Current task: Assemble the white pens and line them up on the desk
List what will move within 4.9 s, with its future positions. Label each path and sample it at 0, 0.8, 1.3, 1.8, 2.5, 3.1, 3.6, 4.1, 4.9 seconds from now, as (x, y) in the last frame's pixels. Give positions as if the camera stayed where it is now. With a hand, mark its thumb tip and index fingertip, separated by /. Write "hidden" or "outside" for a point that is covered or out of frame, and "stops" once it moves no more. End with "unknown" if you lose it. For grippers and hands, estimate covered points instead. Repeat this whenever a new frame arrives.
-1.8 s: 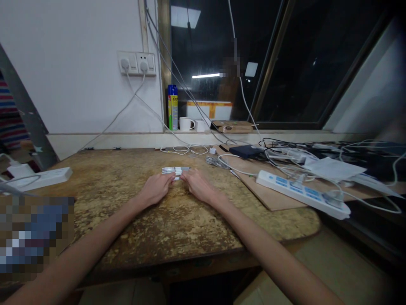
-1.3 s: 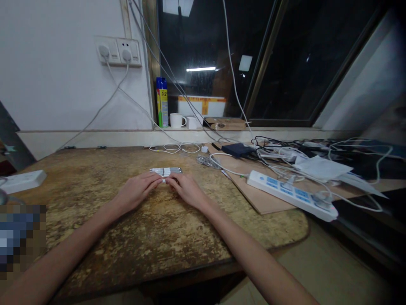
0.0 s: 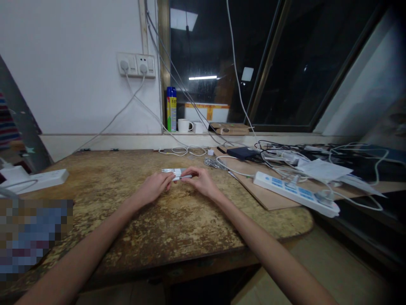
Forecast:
white pen with grey grip: (177, 179) (175, 178) (173, 175) (170, 177) (161, 172) stops
left hand: (174, 177)/(170, 189) (174, 176)/(177, 186) (174, 177)/(178, 174) (174, 178)/(177, 176) (166, 172)/(168, 169) stops
right hand: (182, 180)/(181, 177) (185, 178)/(184, 177) (192, 167)/(189, 166) (186, 172)/(185, 178) (196, 164)/(195, 163) (196, 164)/(195, 163) (196, 163)/(195, 164) (197, 162)/(194, 167) (200, 160)/(196, 171)

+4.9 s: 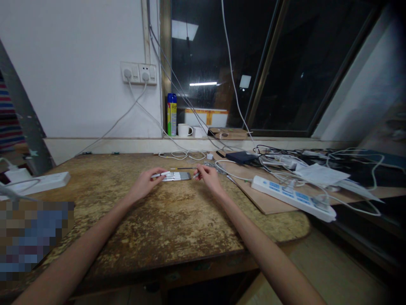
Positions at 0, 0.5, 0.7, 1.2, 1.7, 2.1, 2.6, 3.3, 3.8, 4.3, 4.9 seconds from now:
white pen with grey grip: (162, 174) (163, 174) (163, 174) (165, 175) (169, 177) (171, 178) (171, 177) (171, 177) (174, 178) stops
left hand: (165, 176)/(169, 174) (166, 175)/(169, 173) (167, 175)/(170, 174) (168, 176)/(172, 174) (170, 179)/(175, 175) (172, 182)/(176, 176) (170, 179)/(174, 175) (171, 179)/(174, 175) (173, 181)/(177, 176) (173, 182)/(178, 178) (175, 183)/(180, 179)
right hand: (198, 164)/(195, 175) (198, 164)/(195, 174) (198, 165)/(195, 174) (192, 169)/(190, 174) (186, 175)/(184, 178) (186, 174)/(185, 181) (192, 171)/(189, 172) (189, 171)/(188, 170) (184, 177)/(182, 176) (183, 178)/(181, 177) (185, 175)/(181, 176)

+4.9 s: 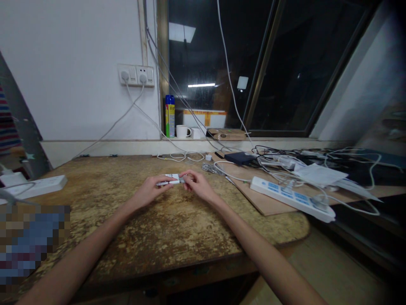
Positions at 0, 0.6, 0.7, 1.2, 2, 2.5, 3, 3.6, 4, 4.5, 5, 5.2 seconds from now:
white pen with grey grip: (173, 181) (173, 181) (173, 181) (173, 181) (173, 181) (173, 181) (170, 180) (176, 164) (190, 167) (192, 167) stops
left hand: (173, 185)/(178, 181) (174, 184)/(178, 180) (174, 184)/(178, 180) (173, 184)/(178, 180) (173, 184)/(177, 180) (174, 184)/(177, 181) (170, 173)/(173, 176) (156, 172)/(162, 178) (160, 175)/(164, 181) stops
right hand: (183, 177)/(179, 178) (185, 177)/(181, 177) (185, 176)/(180, 178) (185, 177)/(180, 179) (184, 178)/(180, 177) (182, 178)/(178, 178) (175, 181)/(171, 178) (184, 147)/(182, 151) (199, 151)/(196, 156) (200, 153)/(197, 155) stops

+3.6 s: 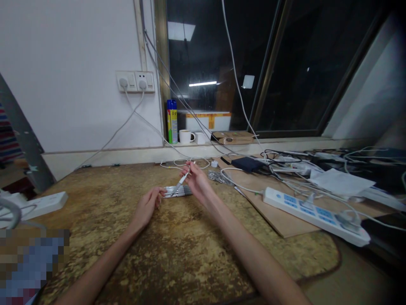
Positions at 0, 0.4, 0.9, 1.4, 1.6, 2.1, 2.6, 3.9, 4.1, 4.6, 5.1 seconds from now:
white pen with grey grip: (182, 180) (197, 181) (199, 181) (201, 181) (201, 180) (200, 180) (199, 180) (181, 223) (181, 229) (184, 228) (184, 228)
left hand: (160, 188)/(167, 193) (165, 192)/(170, 197) (162, 192)/(168, 197) (163, 193)/(168, 198) (163, 193)/(168, 198) (163, 193)/(169, 198) (164, 193)/(169, 195) (170, 227)/(172, 225) (171, 234)/(171, 230) (171, 215)/(172, 219) (166, 204)/(170, 205)
right hand: (191, 161)/(188, 165) (206, 164)/(204, 170) (209, 166)/(205, 169) (212, 164)/(208, 167) (212, 164)/(207, 167) (211, 164)/(207, 166) (205, 166)/(205, 169) (196, 227)/(194, 223) (196, 233)/(195, 230) (192, 206)/(195, 211) (195, 199)/(191, 195)

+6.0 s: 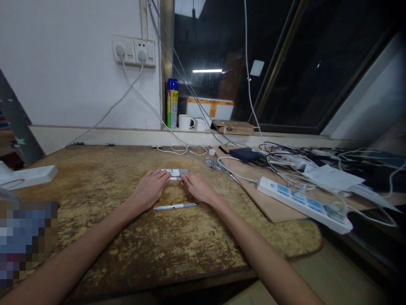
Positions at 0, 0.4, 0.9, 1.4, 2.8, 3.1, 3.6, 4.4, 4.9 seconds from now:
white pen with grey grip: (176, 179) (174, 179) (174, 177) (173, 179) (172, 175) (168, 173) (168, 174) (155, 170) (157, 171)
left hand: (171, 181)/(172, 182) (167, 180)/(168, 185) (168, 179)/(171, 182) (168, 180)/(170, 184) (168, 178)/(177, 174) (166, 175)/(172, 172) (167, 177)/(174, 173) (159, 172)/(162, 169) (159, 173)/(164, 169)
right hand: (181, 176)/(182, 185) (181, 179)/(180, 186) (178, 182)/(177, 178) (178, 180)/(177, 184) (183, 174)/(179, 172) (190, 168)/(187, 166) (183, 172)/(181, 177) (193, 165)/(192, 164) (194, 163)/(191, 170)

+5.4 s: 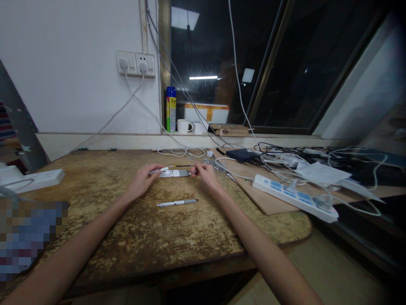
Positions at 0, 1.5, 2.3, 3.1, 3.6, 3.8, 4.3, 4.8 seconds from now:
white pen with grey grip: (160, 170) (167, 173) (168, 174) (168, 174) (167, 172) (169, 173) stops
left hand: (161, 172)/(166, 169) (167, 175)/(171, 172) (168, 175)/(172, 172) (168, 175)/(172, 172) (165, 173)/(169, 170) (166, 174)/(171, 172) (169, 175)/(173, 173) (170, 176)/(174, 173)
right hand: (194, 162)/(191, 172) (184, 171)/(183, 173) (184, 172)/(183, 174) (185, 168)/(182, 176) (190, 168)/(187, 166) (187, 170)/(184, 167) (180, 174)/(178, 173) (181, 173)/(179, 169)

